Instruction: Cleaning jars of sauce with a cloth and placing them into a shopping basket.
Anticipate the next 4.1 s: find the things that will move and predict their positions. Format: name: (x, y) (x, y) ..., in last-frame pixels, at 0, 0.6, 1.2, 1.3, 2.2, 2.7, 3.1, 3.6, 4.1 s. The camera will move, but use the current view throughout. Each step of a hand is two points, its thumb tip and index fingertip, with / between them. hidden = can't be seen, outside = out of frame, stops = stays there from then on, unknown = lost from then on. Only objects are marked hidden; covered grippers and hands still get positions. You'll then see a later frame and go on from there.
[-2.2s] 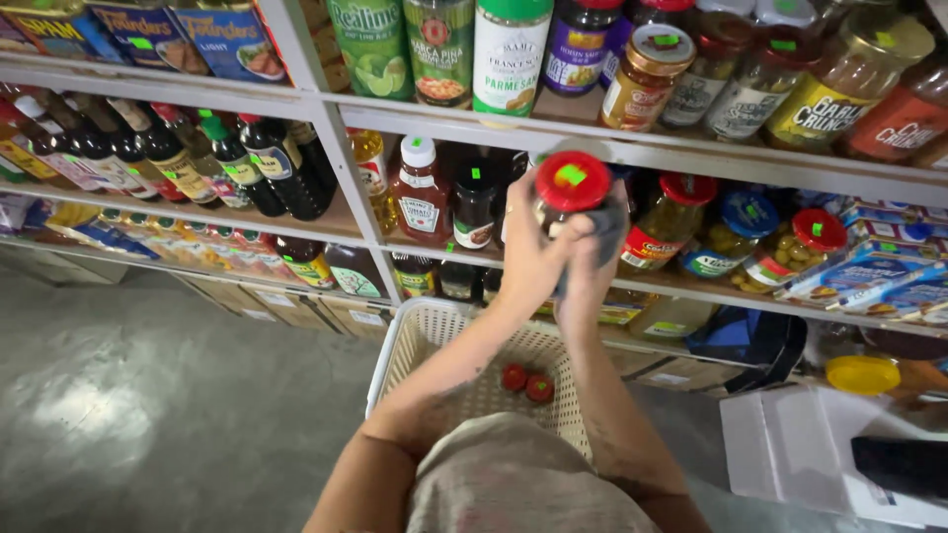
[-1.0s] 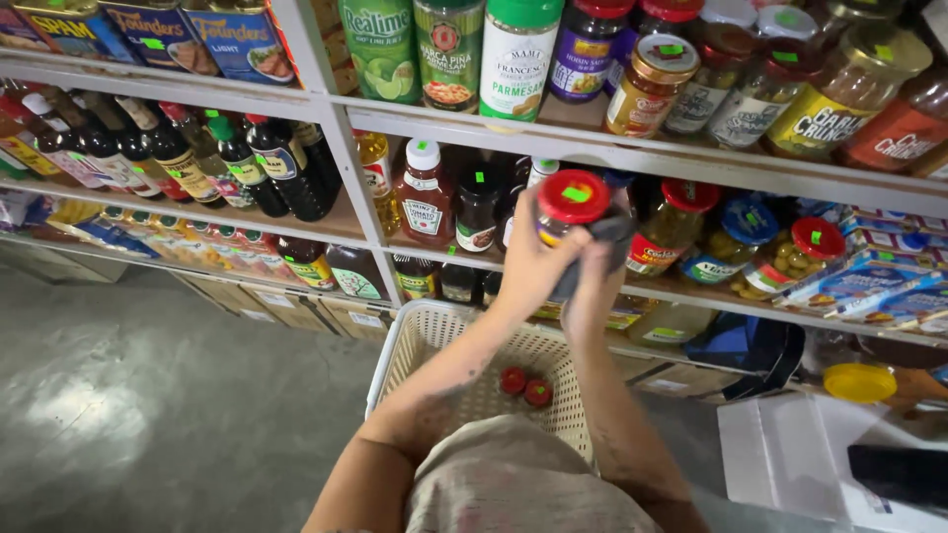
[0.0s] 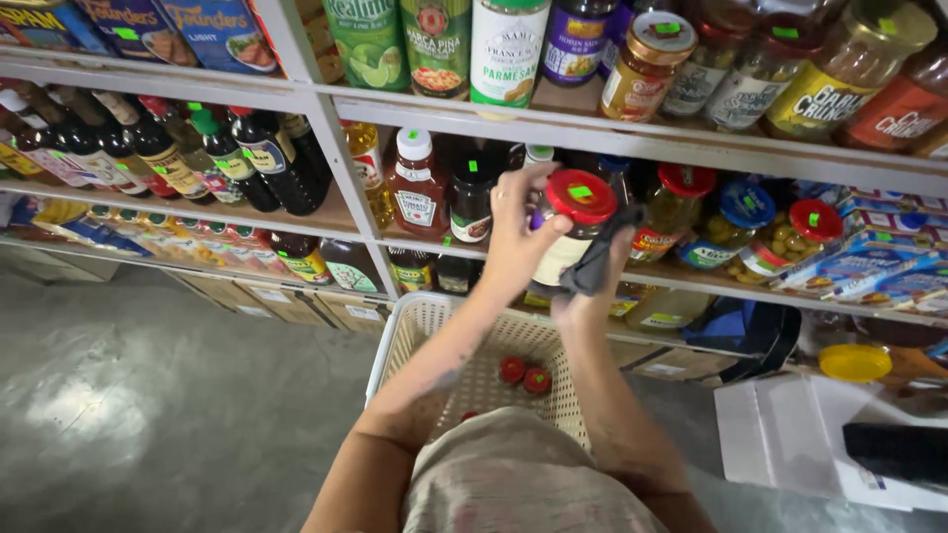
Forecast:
red-lidded hoisin sauce jar: (570, 228) (572, 236) (561, 215) (543, 214) (570, 222) (562, 230) (541, 212) stops
dark gray cloth: (600, 256) (598, 265) (584, 252) (577, 245) (594, 260) (595, 260) (573, 248) stops
left hand: (573, 225)/(554, 175) (571, 230)/(551, 177) (563, 218)/(533, 164) (572, 225)/(537, 173) (570, 223)/(545, 160) (536, 207)/(551, 176) (542, 227)/(533, 173) (562, 219)/(538, 171) (563, 221)/(540, 168)
right hand: (638, 236)/(605, 207) (638, 232)/(604, 213) (605, 227)/(599, 201) (576, 225)/(593, 187) (630, 213)/(595, 203) (633, 218)/(592, 195) (568, 223)/(586, 184) (572, 227)/(594, 179) (577, 217)/(587, 201)

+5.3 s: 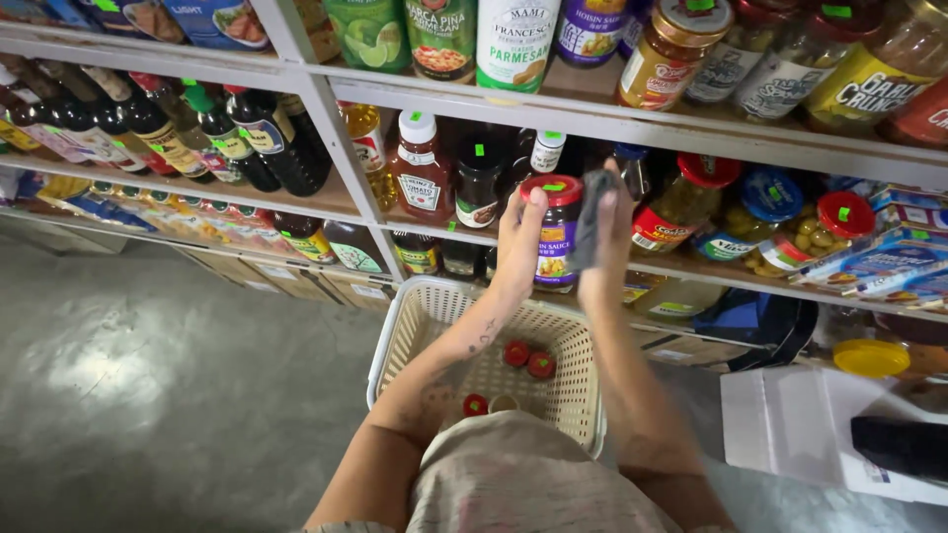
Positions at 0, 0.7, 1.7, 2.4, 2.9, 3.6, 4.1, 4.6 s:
red-lidded hoisin sauce jar: (552, 232) (553, 221) (562, 209) (544, 205) (525, 200) (555, 190) (569, 179) (573, 183)
dark gray cloth: (591, 219) (592, 218) (610, 204) (579, 207) (570, 215) (564, 234) (582, 226) (599, 237)
left hand: (548, 185)/(537, 179) (525, 176)/(543, 169) (557, 187)/(550, 165) (580, 218)/(557, 179) (515, 178)/(511, 150) (546, 176)/(545, 154) (572, 185)/(549, 143) (556, 191)/(556, 150)
right hand: (590, 192)/(590, 169) (585, 216)/(595, 174) (560, 200)/(586, 142) (511, 218)/(510, 167) (574, 196)/(568, 180) (549, 214)/(585, 159) (566, 213)/(621, 152) (617, 192)/(648, 132)

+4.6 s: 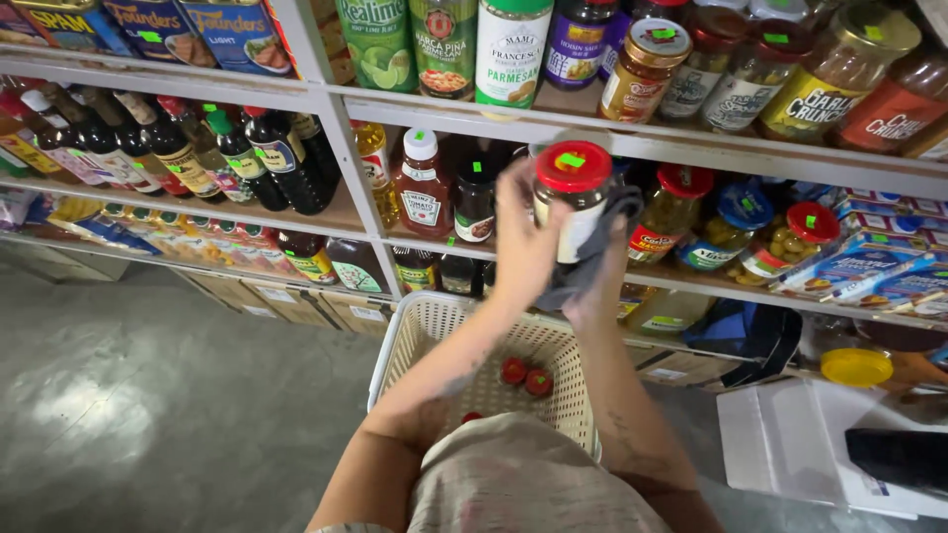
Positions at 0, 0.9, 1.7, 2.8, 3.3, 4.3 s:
red-lidded hoisin sauce jar: (570, 201) (570, 226) (623, 13) outside outside outside
dark gray cloth: (595, 252) (614, 265) (594, 143) (605, 124) (597, 120) hidden
left hand: (555, 208)/(553, 172) (543, 217)/(576, 151) (608, 84)/(572, 9) (585, 96)/(578, 54) (581, 94)/(578, 47) (631, 56)/(598, 58)
right hand: (612, 209)/(639, 155) (581, 273)/(587, 230) (593, 84)/(658, 18) (596, 91)/(629, 70) (595, 82)/(620, 79) (604, 104)/(617, 105)

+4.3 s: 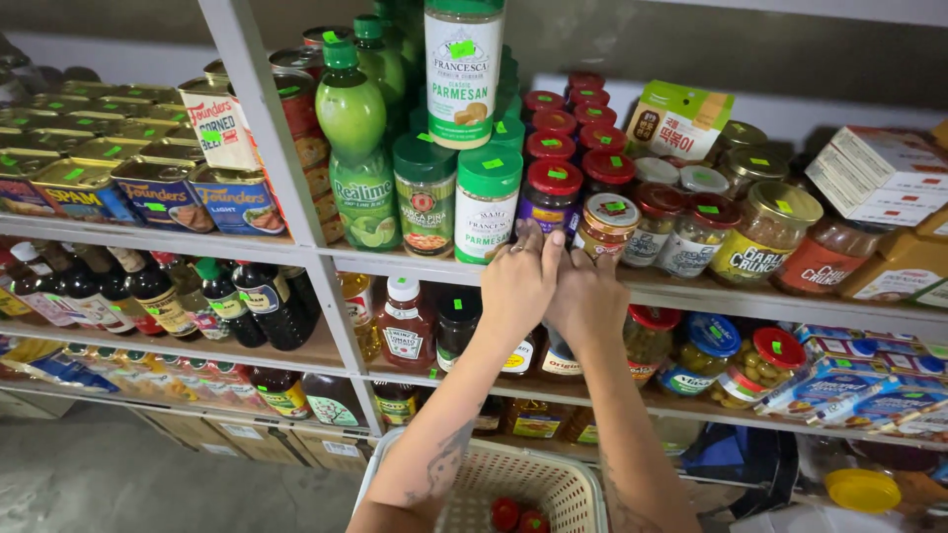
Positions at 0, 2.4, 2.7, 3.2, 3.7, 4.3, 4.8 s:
red-lidded hoisin sauce jar: (548, 201) hidden hidden (527, 230) stops
red-lidded hoisin sauce jar: (504, 514) (482, 509) (477, 518) (501, 400) (512, 380) (530, 377) (531, 380)
dark gray cloth: hidden outside outside (512, 434) (520, 406) (538, 410) (563, 407)
left hand: (563, 239)/(540, 234) outside outside/(490, 514) (511, 405)/(498, 377) (513, 360)/(516, 339) (532, 356)/(527, 329) (521, 357)/(507, 322)
right hand: (549, 266)/(561, 266) (499, 527)/(502, 502) outside/(483, 504) (470, 446)/(500, 385) (487, 417)/(520, 359) (503, 402)/(554, 350) (576, 374)/(574, 348)

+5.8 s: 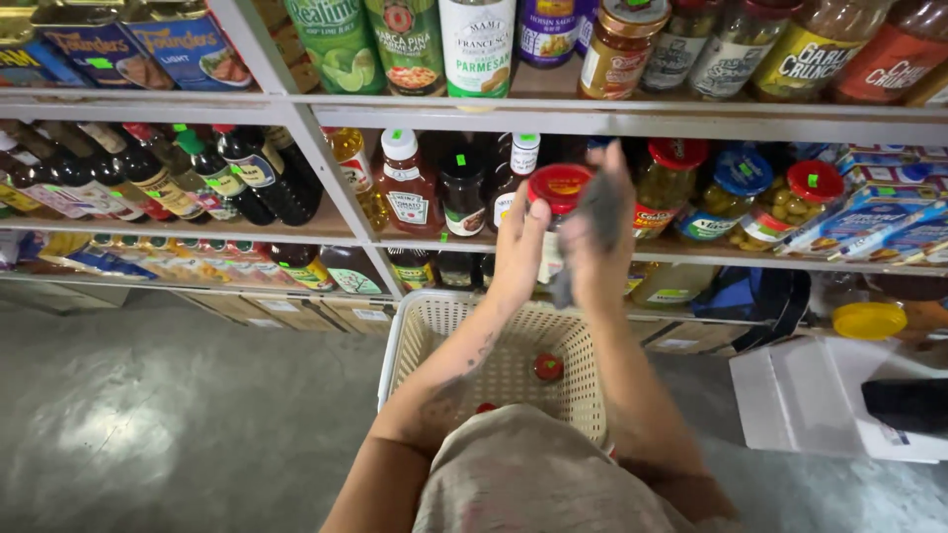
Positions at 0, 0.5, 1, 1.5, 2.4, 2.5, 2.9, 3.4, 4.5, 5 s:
red-lidded hoisin sauce jar: (557, 219) (551, 206) (552, 199) (570, 205) (551, 219) (557, 213) (545, 194) (546, 182) (546, 182) (579, 181)
dark gray cloth: (592, 222) (569, 238) (584, 228) (588, 255) (582, 222) (598, 239) (565, 231) (578, 225) (552, 235) (607, 234)
left hand: (546, 198)/(545, 174) (548, 199)/(540, 166) (565, 204)/(541, 161) (556, 208)/(540, 152) (543, 197)/(544, 165) (538, 197)/(548, 158) (556, 200)/(534, 163) (554, 191)/(533, 151) (543, 170)/(552, 159) (592, 196)/(564, 142)
right hand: (564, 209)/(593, 163) (532, 230)/(600, 166) (574, 213)/(595, 180) (617, 207)/(589, 187) (576, 205)/(599, 147) (619, 185)/(592, 154) (555, 230)/(594, 159) (560, 195)/(603, 162) (514, 234)/(563, 172) (611, 208)/(621, 185)

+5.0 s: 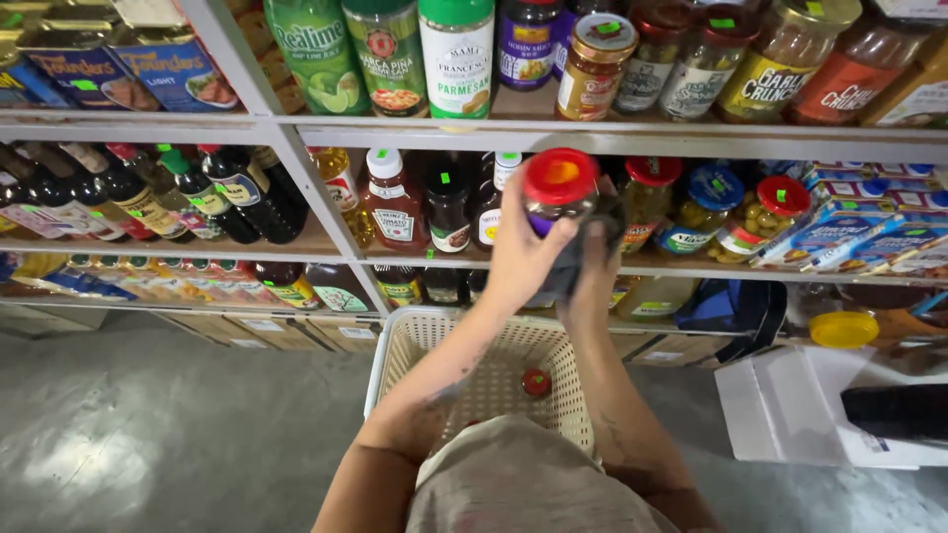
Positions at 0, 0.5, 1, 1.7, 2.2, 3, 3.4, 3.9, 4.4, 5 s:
red-lidded hoisin sauce jar: (558, 198) (556, 238) (523, 204) (544, 224) (532, 219) (538, 219) (534, 218) (523, 205) (536, 206) (566, 196)
dark gray cloth: (587, 249) (606, 241) (533, 246) (587, 232) (560, 231) (585, 239) (586, 235) (535, 252) (540, 254) (594, 239)
left hand: (570, 213)/(543, 162) (587, 280)/(563, 201) (528, 191)/(527, 179) (529, 218)/(538, 180) (533, 205)/(534, 177) (520, 191)/(533, 177) (513, 199)/(520, 174) (482, 190)/(529, 191) (503, 178)/(530, 183) (579, 210)/(548, 164)
right hand: (589, 223)/(598, 202) (611, 204)/(608, 160) (525, 238)/(546, 186) (534, 223)/(573, 157) (550, 217)/(576, 159) (593, 189)/(578, 177) (597, 194)/(568, 165) (535, 235)/(560, 181) (527, 252)/(567, 183) (607, 210)/(603, 184)

